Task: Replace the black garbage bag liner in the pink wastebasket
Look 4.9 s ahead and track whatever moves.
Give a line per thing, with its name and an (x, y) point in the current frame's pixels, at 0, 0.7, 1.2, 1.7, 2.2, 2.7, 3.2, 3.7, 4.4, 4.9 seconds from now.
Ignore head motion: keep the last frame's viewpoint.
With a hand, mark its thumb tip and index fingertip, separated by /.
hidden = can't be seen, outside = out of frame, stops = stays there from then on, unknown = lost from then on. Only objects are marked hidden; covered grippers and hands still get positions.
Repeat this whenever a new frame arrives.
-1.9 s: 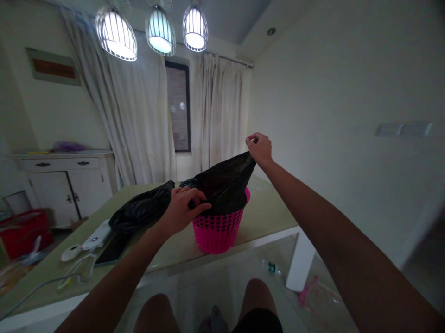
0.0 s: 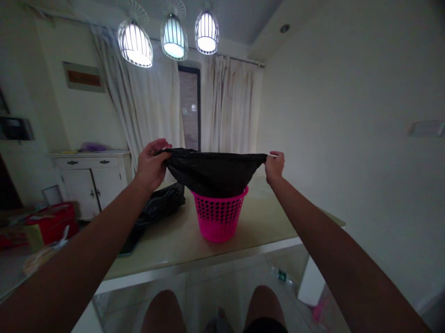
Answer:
black garbage bag: (217, 174) (222, 193) (221, 182) (222, 180) (215, 192) (214, 191) (214, 189) (215, 194) (215, 192) (208, 196)
left hand: (172, 154)/(164, 142) (211, 171)/(210, 164) (204, 164)/(201, 171) (197, 158)/(209, 168) (217, 169)/(217, 169) (210, 169)/(214, 172) (216, 164)/(220, 169) (214, 167)/(218, 172) (209, 170)/(208, 183) (180, 175)/(181, 185)

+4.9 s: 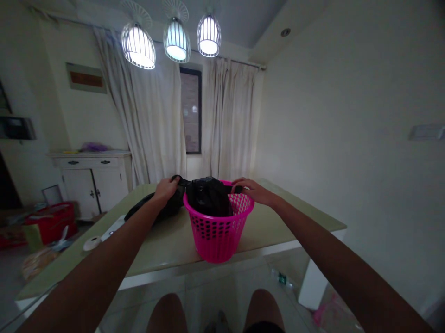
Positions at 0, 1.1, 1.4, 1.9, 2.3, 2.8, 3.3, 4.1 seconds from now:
black garbage bag: (209, 197) (258, 140) (266, 129) (252, 199) (249, 210) (244, 213) stops
black garbage bag: (154, 206) (154, 206) (154, 206) (153, 206) (156, 195) (147, 159) (205, 179) (214, 205)
pink plastic wastebasket: (218, 229) (204, 218) (199, 219) stops
left hand: (182, 176)/(182, 185) (219, 212)/(222, 207) (168, 204)/(169, 197) (161, 227)/(162, 223) (132, 184)/(146, 184) (180, 127)/(182, 135) (203, 142)/(209, 137) (195, 186)/(190, 194)

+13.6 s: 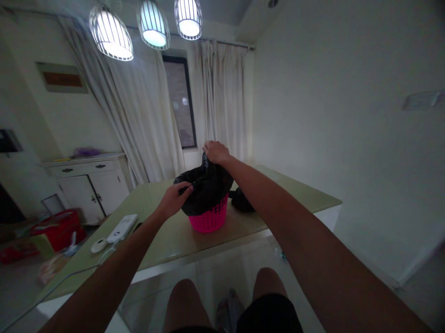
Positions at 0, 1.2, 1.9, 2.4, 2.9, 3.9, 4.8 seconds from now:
black garbage bag: (241, 202) (241, 202) (245, 196) (253, 174) (217, 143) (210, 180) (207, 176)
black garbage bag: (206, 188) (161, 145) (157, 192) (149, 190) stops
pink plastic wastebasket: (209, 218) (209, 218) (209, 218) (208, 198) (209, 204) (211, 210) (211, 210)
left hand: (193, 187)/(194, 190) (152, 169)/(155, 165) (159, 184)/(155, 179) (199, 184)/(196, 197) (208, 189)/(204, 202) (195, 180)/(197, 173) (185, 164)/(184, 169)
right hand: (202, 146)/(204, 149) (162, 102)/(166, 110) (239, 183)/(241, 176) (263, 158)/(260, 152) (228, 116)/(225, 115) (222, 167)/(215, 166) (229, 165)/(224, 159)

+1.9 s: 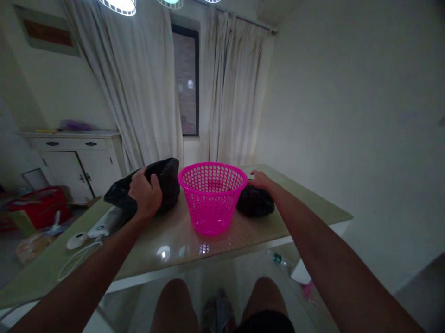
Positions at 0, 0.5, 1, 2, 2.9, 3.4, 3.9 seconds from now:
black garbage bag: (255, 201) (271, 177) (242, 135) (222, 182) (221, 178) (219, 177) (211, 183)
black garbage bag: (152, 188) (140, 201) stops
pink plastic wastebasket: (212, 198) (213, 199) (215, 207) (215, 214) stops
left hand: (155, 176)/(151, 169) (206, 183)/(200, 198) (218, 192)/(211, 206) (200, 176)/(203, 168) (191, 156)/(188, 161) (168, 166)/(164, 165) (162, 179)/(159, 176)
right hand: (246, 183)/(248, 175) (280, 159)/(277, 152) (253, 101)/(248, 100) (234, 165)/(225, 163) (242, 164)/(236, 155) (254, 158)/(249, 163) (223, 173)/(229, 179)

